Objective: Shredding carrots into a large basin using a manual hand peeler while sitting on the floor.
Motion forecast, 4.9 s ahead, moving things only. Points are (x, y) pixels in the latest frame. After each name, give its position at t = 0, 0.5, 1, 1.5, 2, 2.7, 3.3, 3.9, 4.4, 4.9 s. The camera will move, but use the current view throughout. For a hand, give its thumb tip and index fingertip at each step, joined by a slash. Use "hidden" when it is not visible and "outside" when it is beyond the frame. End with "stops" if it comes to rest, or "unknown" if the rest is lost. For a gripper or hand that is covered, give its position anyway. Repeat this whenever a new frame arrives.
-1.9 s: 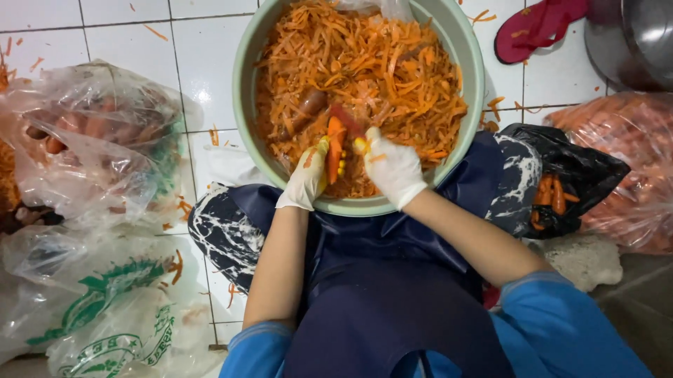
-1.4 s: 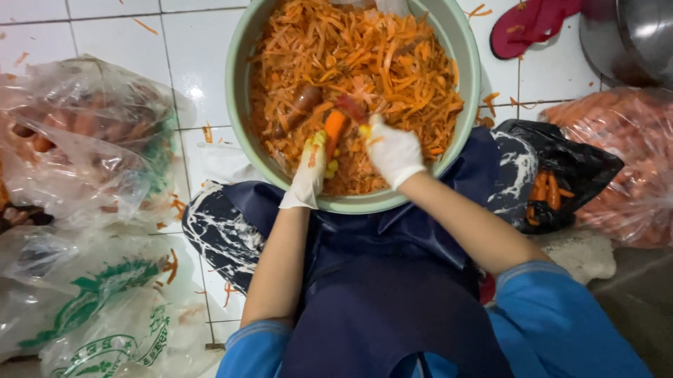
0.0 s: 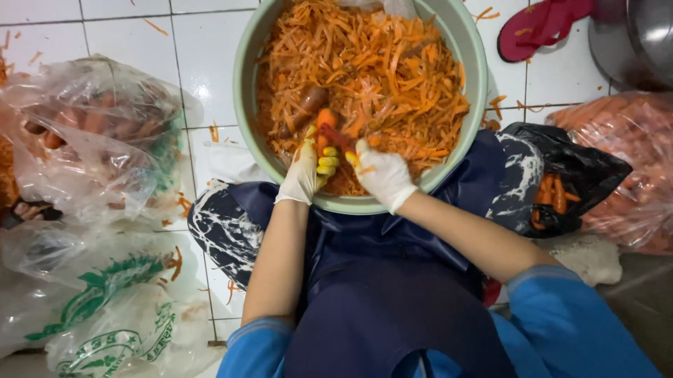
red hand peeler: (340, 142) (354, 104) (360, 114) (374, 102) (364, 119) (367, 106) (364, 115) (376, 107) (360, 115) (359, 130)
short tapered carrot: (325, 130) (332, 133) (340, 137) (348, 130) (336, 131) (334, 136) (341, 146) (344, 145) (343, 142) (348, 153)
left hand: (308, 124)/(327, 140) (314, 126)/(334, 144) (351, 141)/(335, 133) (337, 142)/(338, 135) (342, 142)/(332, 121) (340, 149)/(345, 147) (365, 152)/(353, 136) (357, 148)/(346, 134) (357, 145)/(348, 127) (355, 162)/(349, 138)
right hand: (359, 161)/(364, 146) (364, 128)/(380, 115) (370, 136)/(382, 119) (382, 125)/(400, 114) (377, 145)/(391, 123) (382, 136)/(393, 121) (378, 139)/(389, 120) (387, 129)/(401, 116) (379, 136)/(386, 118) (377, 154)/(389, 136)

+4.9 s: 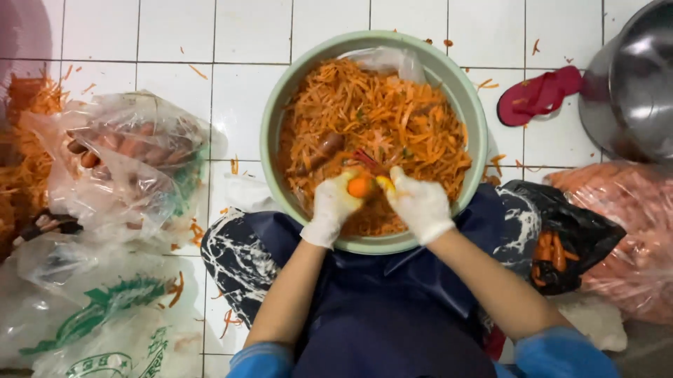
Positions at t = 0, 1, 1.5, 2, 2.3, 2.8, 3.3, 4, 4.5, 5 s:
red hand peeler: (370, 166) (371, 165) (372, 155) (356, 173) (390, 133) (384, 149) (410, 131) (391, 152) (391, 148) (396, 151)
short tapered carrot: (359, 187) (353, 175) (363, 182) (347, 175) (355, 176) (369, 194) (359, 172) (362, 181) (354, 179) (365, 193)
left hand: (365, 195)/(360, 174) (369, 181)/(363, 163) (380, 197)/(372, 171) (376, 188)/(374, 170) (375, 189)/(368, 169) (383, 198)/(373, 170) (368, 176)/(361, 164) (367, 187)/(359, 172) (365, 184)/(359, 167) (340, 154)/(384, 174)
right hand: (386, 188)/(397, 173) (379, 185)/(398, 172) (386, 178)/(396, 159) (375, 195)/(385, 180) (394, 160)/(411, 145) (369, 166)/(372, 147) (401, 153)/(417, 138) (410, 177)/(412, 156) (405, 173)/(414, 156) (381, 166)/(386, 164)

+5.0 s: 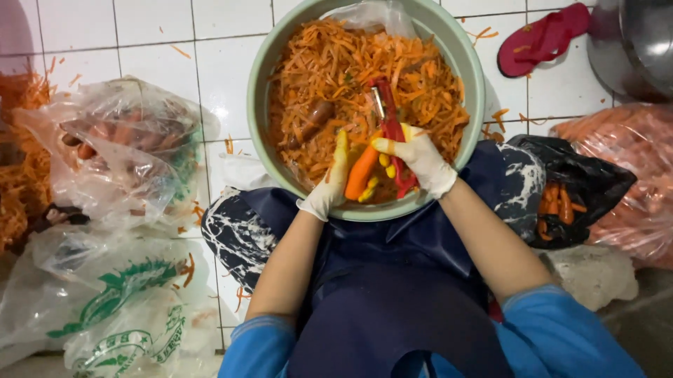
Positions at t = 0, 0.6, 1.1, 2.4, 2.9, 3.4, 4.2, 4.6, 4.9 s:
red hand peeler: (391, 126) (519, 119) (583, 116) (363, 126) (374, 123) (367, 132) (395, 123) (362, 132) (378, 120)
long tapered carrot: (313, 121) (294, 117) (278, 121) (337, 143) (343, 146) (356, 163) (360, 143) (346, 148) (346, 145)
left hand: (334, 132)/(382, 151) (318, 129)/(300, 105) (290, 128)/(272, 107) (321, 152)/(320, 152) (317, 155)/(307, 148) (339, 162)/(304, 150) (367, 169)/(348, 144) (341, 159)/(332, 147) (331, 150)/(326, 148)

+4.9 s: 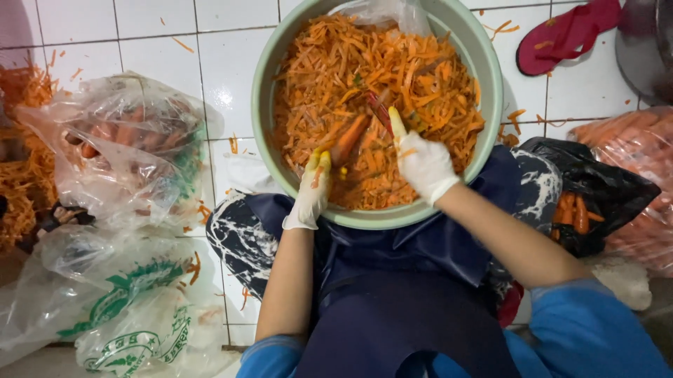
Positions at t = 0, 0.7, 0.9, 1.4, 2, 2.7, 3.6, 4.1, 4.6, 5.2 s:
red hand peeler: (383, 116) (353, 135) (368, 130) (338, 150) (377, 113) (359, 125) (376, 113) (344, 139) (372, 110) (338, 141)
long tapered carrot: (347, 141) (341, 141) (342, 141) (347, 132) (342, 136) (338, 140) (344, 138) (345, 136) (340, 130) (334, 129)
left hand: (331, 147)/(325, 143) (319, 144)/(311, 139) (320, 147)/(310, 139) (328, 157)/(305, 145) (337, 159)/(315, 142) (336, 163)/(305, 143) (328, 160)/(310, 141) (320, 150)/(344, 137) (332, 143)/(310, 134) (310, 142)/(304, 137)
right hand: (396, 149)/(402, 149) (371, 163)/(377, 170) (386, 169)/(394, 178) (359, 173)/(369, 180) (391, 150)/(398, 156) (370, 150)/(381, 160) (386, 142)/(394, 152) (371, 150)/(376, 165) (384, 151)/(391, 158) (369, 161)/(371, 153)

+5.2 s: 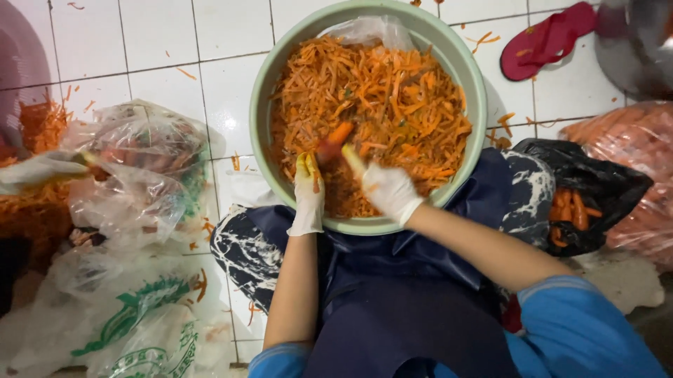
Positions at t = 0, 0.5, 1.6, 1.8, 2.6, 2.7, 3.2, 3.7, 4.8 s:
red hand peeler: (334, 153) (370, 124) (360, 131) (352, 137) (356, 130) (354, 138) (355, 131) (352, 136) (372, 151)
left hand: (311, 156)/(306, 152) (319, 154)/(312, 147) (327, 162)/(327, 156) (325, 162)/(327, 155) (341, 168)/(325, 151) (337, 166)/(323, 148) (337, 165)/(324, 150) (333, 157)/(323, 148) (340, 148)/(331, 134)
right hand: (366, 170)/(367, 162) (375, 148)/(384, 154) (370, 148)/(383, 156) (369, 153)/(382, 158) (374, 150)/(385, 149) (376, 156)/(387, 155) (361, 153)/(373, 153) (361, 157)/(371, 160) (357, 169)/(362, 156)

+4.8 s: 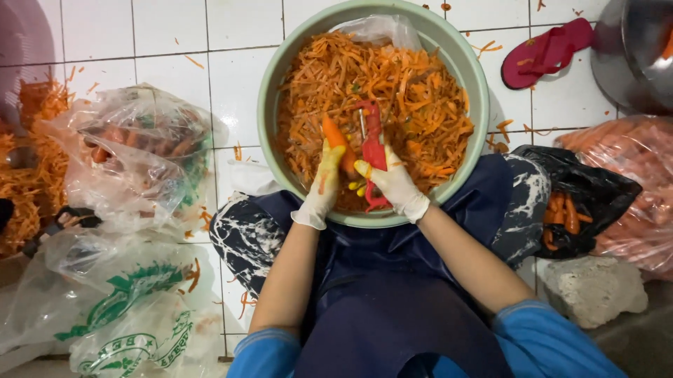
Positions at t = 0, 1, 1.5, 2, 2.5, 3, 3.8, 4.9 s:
red hand peeler: (373, 149) (381, 119) (396, 122) (365, 158) (379, 143) (388, 125) (383, 131) (369, 140)
long tapered carrot: (338, 144) (339, 156) (364, 164) (355, 152) (351, 148) (352, 156) (331, 144) (345, 148)
left hand: (343, 144)/(335, 131) (345, 145)/(336, 132) (360, 170)/(362, 145) (369, 162)/(353, 138) (351, 164)/(347, 145) (348, 170)/(348, 158) (350, 140)/(326, 128) (356, 158)/(343, 139)
right hand: (359, 165)/(364, 154) (382, 139)/(389, 126) (376, 148)/(384, 128) (384, 169)/(389, 165) (393, 160)/(403, 152) (399, 157)/(407, 143) (372, 152)/(384, 143) (384, 154)/(394, 149)

